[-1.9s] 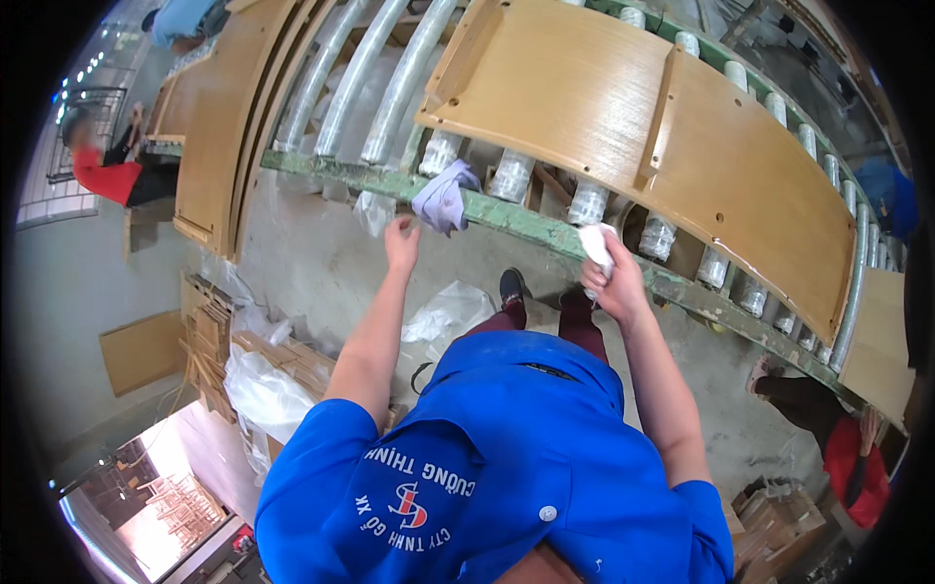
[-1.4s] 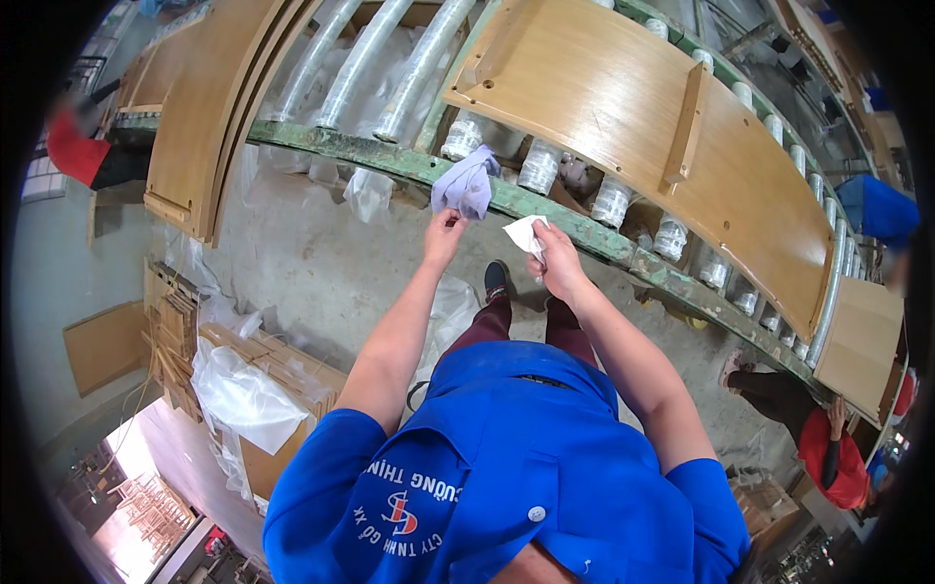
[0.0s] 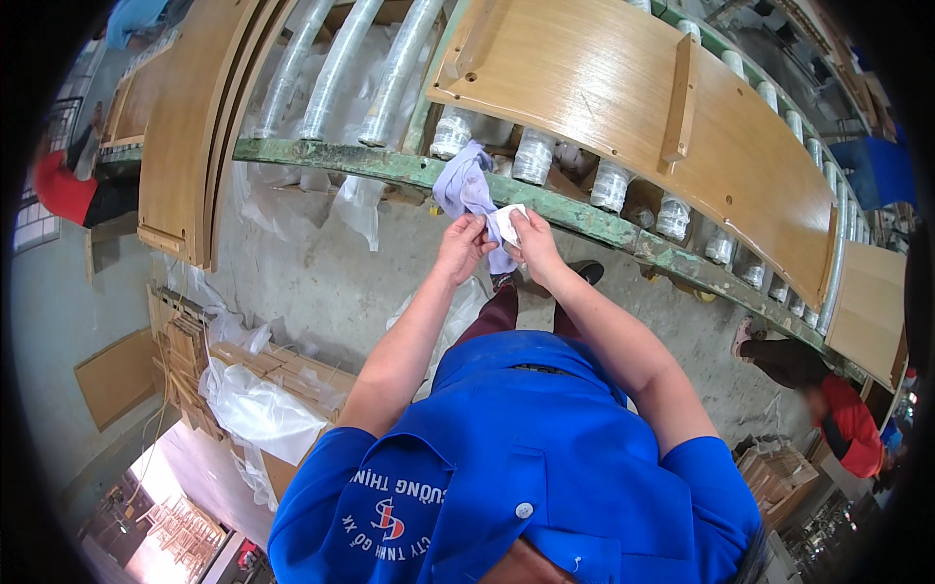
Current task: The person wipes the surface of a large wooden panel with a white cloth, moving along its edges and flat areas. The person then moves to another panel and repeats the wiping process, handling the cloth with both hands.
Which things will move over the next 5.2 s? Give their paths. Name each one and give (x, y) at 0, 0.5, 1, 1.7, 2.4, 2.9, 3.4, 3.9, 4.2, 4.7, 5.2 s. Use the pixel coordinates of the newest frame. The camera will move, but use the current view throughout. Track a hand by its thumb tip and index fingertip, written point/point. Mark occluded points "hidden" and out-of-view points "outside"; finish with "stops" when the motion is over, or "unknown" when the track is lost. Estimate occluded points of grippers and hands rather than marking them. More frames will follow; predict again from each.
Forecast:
white cone-shaped glue bag: (507, 223) (517, 225) (524, 226) (755, 298) (796, 304) (787, 281) (798, 297) (809, 314) (807, 312) (803, 305) (739, 219)
left hand: (479, 216)/(482, 220) (472, 217)/(478, 215) (473, 214)/(488, 211) (477, 207)/(483, 202) (548, 210)/(540, 211) (595, 264)/(584, 268) (591, 268)/(577, 273) (602, 264)/(589, 268) (599, 270)/(585, 275) (574, 279)/(560, 283) (469, 273)/(465, 277)
right hand: (512, 210)/(504, 218) (528, 210)/(520, 218) (536, 212)/(528, 221) (761, 300)/(756, 295) (801, 300)/(796, 296) (788, 279)/(783, 277) (802, 295)/(798, 295) (816, 314)/(809, 316) (815, 313)/(808, 315) (806, 302)/(807, 289) (746, 211)/(737, 199)

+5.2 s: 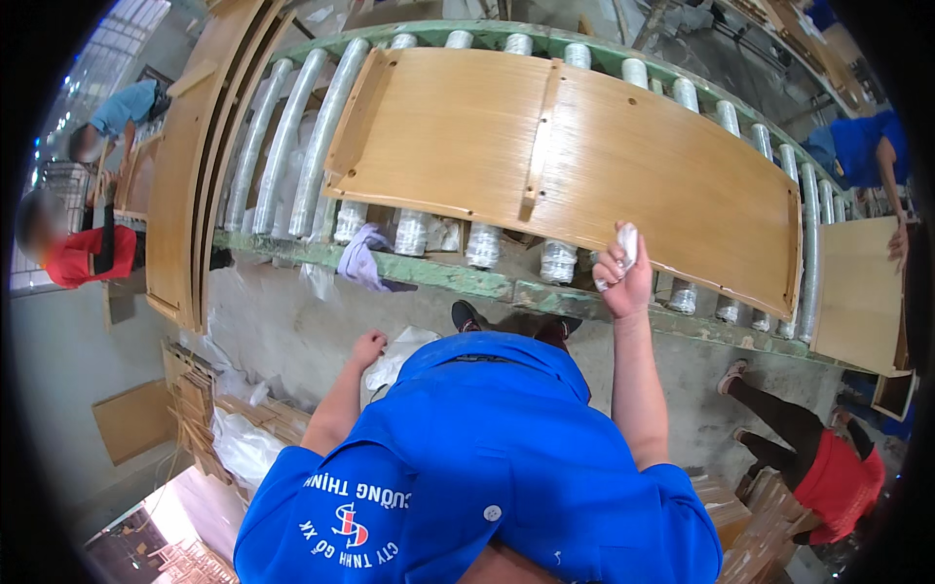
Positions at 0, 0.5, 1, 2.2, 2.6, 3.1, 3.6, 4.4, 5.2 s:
white cone-shaped glue bag: (625, 247) (501, 220) (526, 227) (503, 280) (497, 279) (489, 279) stops
lavender cloth rag: (361, 258) (361, 258) (361, 258) (361, 258) (361, 258) (361, 281) (361, 272) (361, 269) (367, 252)
left hand: (389, 334)/(389, 337) (369, 345)/(370, 348) (363, 335)/(364, 337) (340, 283)/(341, 280) (372, 286)/(360, 274) (336, 289)/(355, 277) (345, 287)/(350, 286) (357, 287)/(361, 289) (367, 284)/(364, 271)
right hand: (639, 235)/(621, 225) (505, 211)/(507, 211) (533, 220)/(537, 219) (515, 263)/(510, 256) (449, 269)/(448, 262) (413, 284)/(413, 280) (378, 292)/(378, 286) (381, 296)/(382, 292) (606, 379)/(607, 368)

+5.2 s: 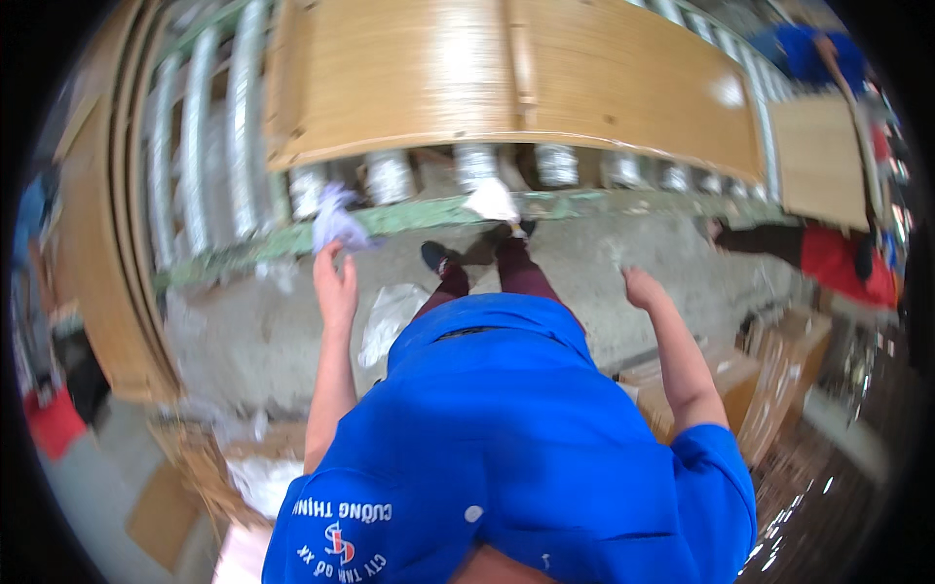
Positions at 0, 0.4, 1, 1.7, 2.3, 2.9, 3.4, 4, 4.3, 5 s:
white cone-shaped glue bag: (492, 200) (492, 200) (492, 200) (492, 200) (492, 200) (506, 206) (568, 289) (594, 311) (508, 270) (398, 276)
lavender cloth rag: (337, 220) (337, 220) (354, 237) (352, 230) (355, 232) (351, 233) (439, 215) (344, 256) (349, 242) (349, 257)
left hand: (346, 259)/(337, 246) (361, 221)/(350, 204) (334, 244)/(326, 242) (348, 234)/(349, 227) (362, 247)/(360, 249) (355, 238)/(333, 229) (458, 226)/(462, 206) (336, 250)/(336, 231) (348, 235)/(326, 213) (345, 272)/(348, 268)
right hand: (617, 269)/(614, 259) (642, 276)/(634, 261) (679, 298)/(674, 284) (575, 268)/(564, 259) (377, 269)/(388, 252) (509, 208)/(517, 208) (580, 290)/(579, 291) (597, 312)/(589, 292) (519, 265)/(510, 258) (398, 276)/(386, 263)

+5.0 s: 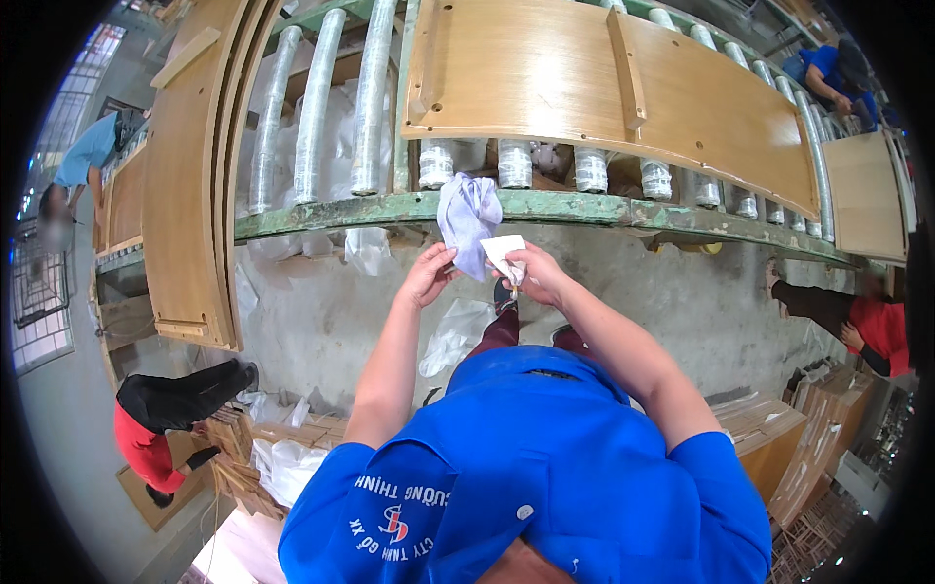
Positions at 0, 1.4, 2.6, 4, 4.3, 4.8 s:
white cone-shaped glue bag: (504, 255) (751, 380) (741, 460) (805, 439) (807, 454) (809, 466)
lavender cloth rag: (467, 219) (691, 372) hidden hidden hidden hidden
left hand: (450, 247)/(452, 245) (730, 411)/(733, 406) (806, 365)/(811, 366) (838, 386)/(835, 383) (835, 377)/(834, 372) (834, 393)/(833, 389)
right hand: (505, 254)/(493, 243) (752, 388)/(753, 367) (740, 464)/(743, 456) (801, 446)/(804, 441) (803, 458)/(807, 454) (805, 466)/(809, 467)

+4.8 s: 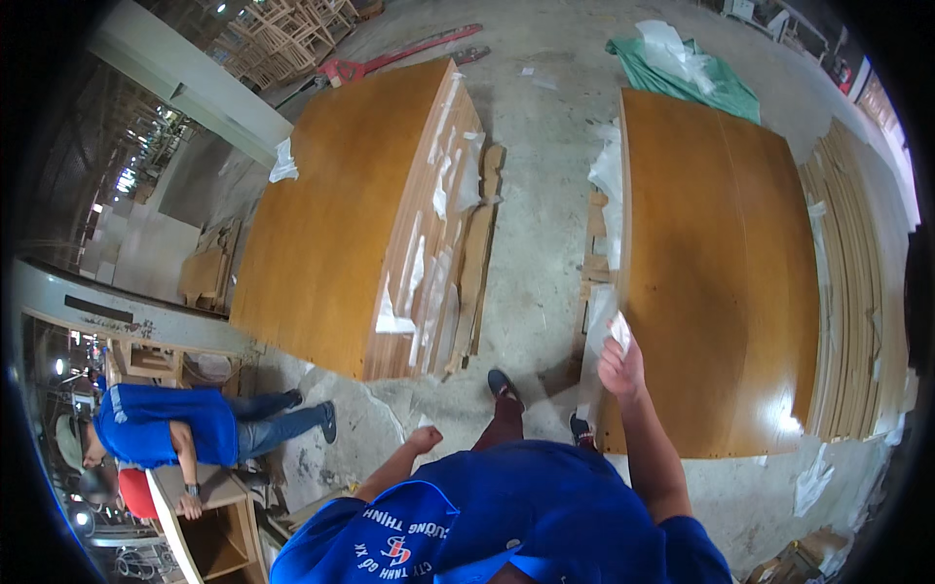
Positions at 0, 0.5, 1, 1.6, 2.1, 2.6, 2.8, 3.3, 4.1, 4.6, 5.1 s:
white cone-shaped glue bag: (621, 334) (551, 265) (369, 242) (286, 332) (283, 340) (288, 341) (294, 341) (319, 350) (331, 357) (360, 365) (362, 360)
left hand: (452, 434)/(447, 432) (407, 313)/(406, 316) (349, 377)/(358, 391) (353, 375)/(362, 378) (356, 372)/(363, 375) (356, 372)/(361, 375) (354, 370)/(360, 375) (349, 372)/(357, 374) (507, 448)/(521, 445) (482, 429)/(494, 425) (491, 436)/(502, 433)
right hand: (623, 327)/(609, 320) (555, 254)/(534, 249) (365, 235)/(363, 244) (279, 330)/(283, 329) (275, 342)/(281, 336) (281, 343)/(287, 337) (287, 345)/(292, 339) (312, 354)/(318, 348) (324, 361)/(330, 354) (355, 370)/(359, 365) (358, 366)/(363, 361)

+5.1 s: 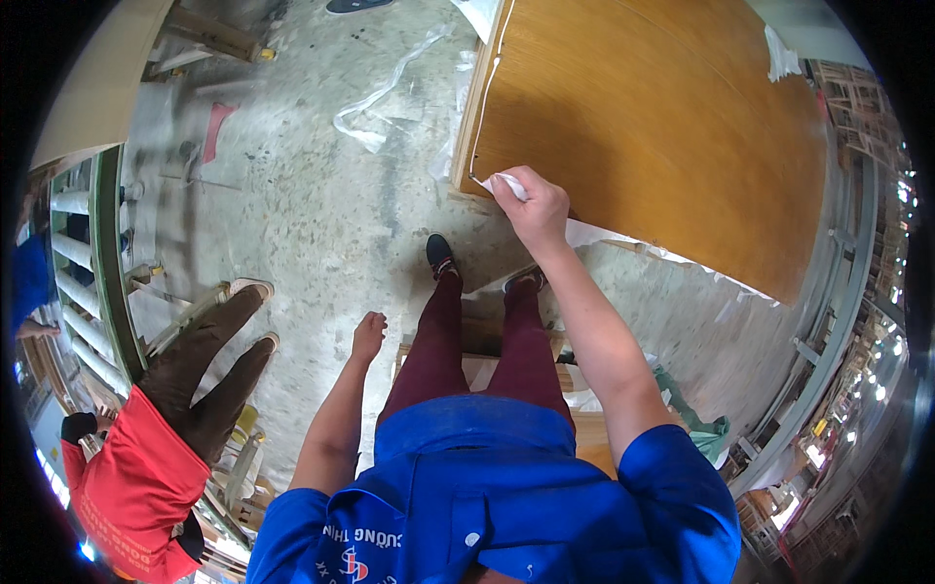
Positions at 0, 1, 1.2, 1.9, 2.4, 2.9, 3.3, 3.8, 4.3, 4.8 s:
white cone-shaped glue bag: (505, 185) (593, 220) (636, 240) (668, 256) (715, 278) (718, 278) (745, 299) (779, 210) (779, 164) (776, 176)
left hand: (382, 310)/(387, 315) (422, 292)/(420, 296) (498, 262)/(496, 265) (683, 174)/(680, 166) (678, 159)/(681, 132) (672, 155)/(677, 130) (670, 158)/(676, 135) (734, 191)/(735, 168) stops
right hand: (495, 178)/(503, 181) (589, 212)/(593, 212) (634, 230)/(636, 229) (668, 246)/(668, 247) (719, 271)/(717, 272) (722, 271)/(721, 272) (752, 302)/(752, 289) (788, 210)/(780, 203) (786, 160)/(780, 158) (781, 172)/(775, 171)

